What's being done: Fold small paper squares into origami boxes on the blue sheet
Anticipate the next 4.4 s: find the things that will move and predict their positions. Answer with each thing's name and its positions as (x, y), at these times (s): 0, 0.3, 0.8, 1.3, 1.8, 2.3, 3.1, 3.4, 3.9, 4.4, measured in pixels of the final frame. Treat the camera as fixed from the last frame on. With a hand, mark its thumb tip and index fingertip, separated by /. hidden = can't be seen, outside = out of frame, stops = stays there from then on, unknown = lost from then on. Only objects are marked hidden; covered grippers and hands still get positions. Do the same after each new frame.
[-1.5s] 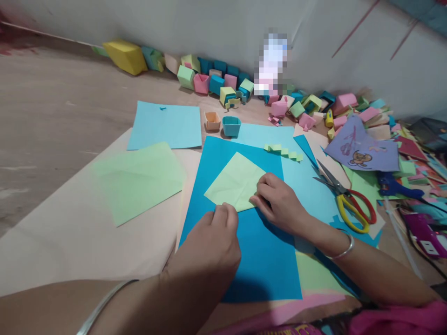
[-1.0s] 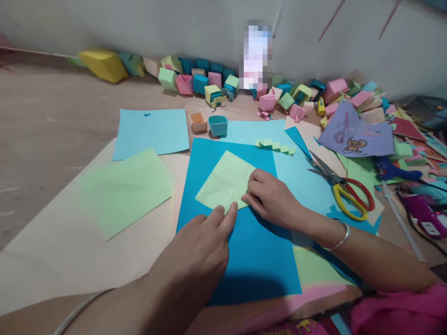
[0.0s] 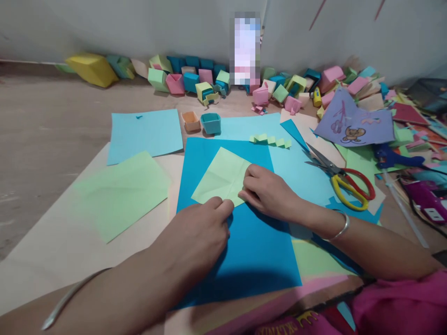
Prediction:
light green origami paper: (223, 179) (223, 179) (225, 178) (225, 179) (225, 177) (240, 179) (230, 176) (229, 177) (233, 180) (219, 185)
left hand: (223, 228)/(220, 234) (222, 229)/(215, 243) (226, 220)/(224, 223) (218, 221)/(234, 207) (228, 221)/(228, 220) (210, 214)/(218, 207) (213, 204)/(215, 206) (211, 213)/(216, 215) (218, 201)/(225, 201) (222, 215)/(227, 220)
right hand: (240, 191)/(251, 197) (239, 196)/(246, 190) (260, 193)/(260, 190) (258, 193)/(260, 189) (255, 194)/(257, 192) (276, 172)/(247, 167) (243, 191)/(253, 192) (242, 190)/(254, 192) (258, 175)/(255, 187) (247, 210)/(248, 210)

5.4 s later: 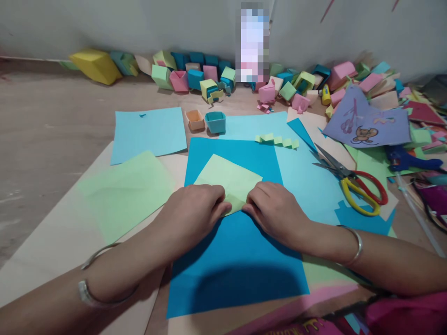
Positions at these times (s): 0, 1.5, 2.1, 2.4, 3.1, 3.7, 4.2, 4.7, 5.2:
light green origami paper: (228, 184) (228, 184) (228, 181) (227, 184) (225, 183) (240, 173) stops
left hand: (227, 204)/(212, 214) (222, 209)/(214, 212) (243, 205)/(218, 210) (228, 214)/(206, 218) (228, 217)/(233, 210) (231, 197)/(230, 188) (236, 204)/(234, 205) (242, 197)/(232, 204) (241, 195)/(231, 201)
right hand: (241, 206)/(253, 208) (248, 202)/(251, 203) (252, 200)/(256, 208) (253, 200)/(256, 208) (261, 188)/(256, 192) (261, 197)/(255, 200) (251, 185)/(261, 190) (247, 183)/(261, 186) (247, 181)/(259, 186)

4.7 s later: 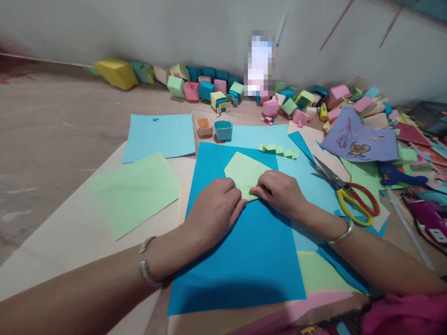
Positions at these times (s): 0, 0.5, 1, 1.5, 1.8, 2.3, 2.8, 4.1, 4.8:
light green origami paper: (245, 177) (246, 177) (245, 176) (248, 176) (248, 176) (249, 176) (252, 176) (256, 179) (262, 184)
left hand: (245, 201)/(235, 207) (244, 199)/(234, 205) (245, 196)/(238, 202) (245, 197)/(241, 200) (246, 198)/(244, 196) stops
right hand: (250, 188)/(263, 192) (250, 187)/(261, 191) (251, 187)/(261, 193) (264, 187)/(271, 195) (264, 188)/(270, 196) (267, 187)/(269, 193) (267, 209)/(263, 204) (276, 202)/(278, 208) (296, 190)/(279, 182)

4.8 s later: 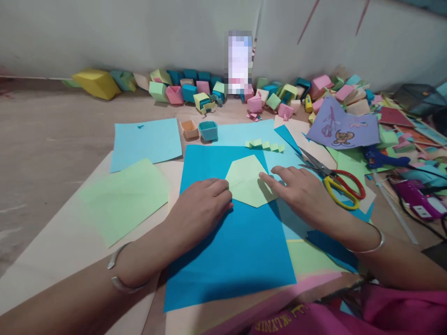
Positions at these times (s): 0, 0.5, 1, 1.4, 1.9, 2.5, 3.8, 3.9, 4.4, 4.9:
light green origami paper: (249, 181) (243, 184) (247, 191) (246, 191) (244, 187) (244, 187) (246, 183) (246, 183) (250, 186) (246, 186)
left hand: (233, 205)/(226, 204) (236, 204)/(234, 182) (233, 201)/(231, 198) (232, 202)/(231, 197) (230, 204)/(233, 197) (235, 202)/(231, 199) (235, 204)/(242, 193) (234, 205)/(242, 193) (233, 205)/(242, 194) (223, 200)/(238, 195)
right hand: (282, 183)/(265, 176) (267, 200)/(251, 193) (258, 207)/(253, 209) (255, 208)/(257, 209) (248, 195)/(262, 199) (248, 196)/(261, 199) (247, 209)/(241, 209) (245, 210)/(241, 210) (268, 203)/(263, 205) (279, 179)/(264, 175)

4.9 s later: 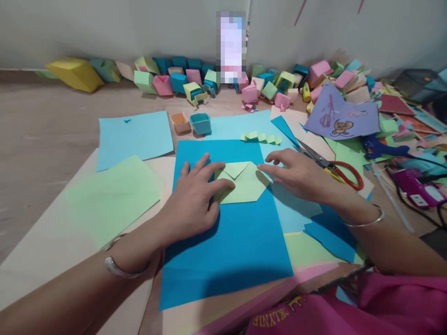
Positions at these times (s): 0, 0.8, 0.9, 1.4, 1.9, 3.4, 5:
left hand: (218, 197)/(233, 190) (232, 203)/(233, 198) (231, 203)/(232, 206) (241, 216)/(231, 218) (234, 221)/(235, 222) (243, 228)/(240, 216) (233, 204)/(229, 202)
right hand: (275, 173)/(259, 170) (262, 194)/(260, 200) (260, 199)/(259, 205) (246, 193)/(259, 194) (242, 195)/(259, 194) (245, 198)/(261, 194) (255, 199)/(250, 194)

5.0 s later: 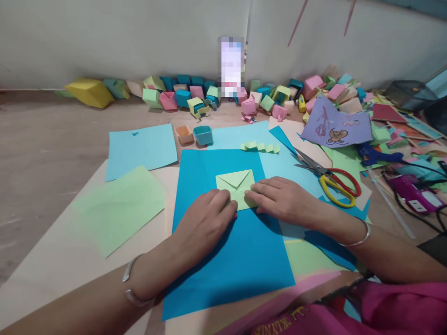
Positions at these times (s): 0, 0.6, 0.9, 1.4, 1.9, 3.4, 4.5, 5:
light green origami paper: (237, 190) (235, 189) (239, 192) (240, 193) (239, 195) (239, 195) (244, 202) (237, 190)
left hand: (235, 212)/(231, 210) (227, 202)/(225, 210) (231, 210)/(228, 211) (231, 204)/(226, 210) (229, 197)/(227, 197) (231, 196)/(225, 199) (237, 201)/(232, 195) (234, 187)/(234, 189)
right hand: (257, 206)/(251, 201) (258, 204)/(253, 208) (259, 204)/(261, 210) (252, 202)/(255, 205) (253, 197)/(252, 193) (249, 196)/(259, 200) (253, 200)/(260, 200) (245, 180)/(245, 189)

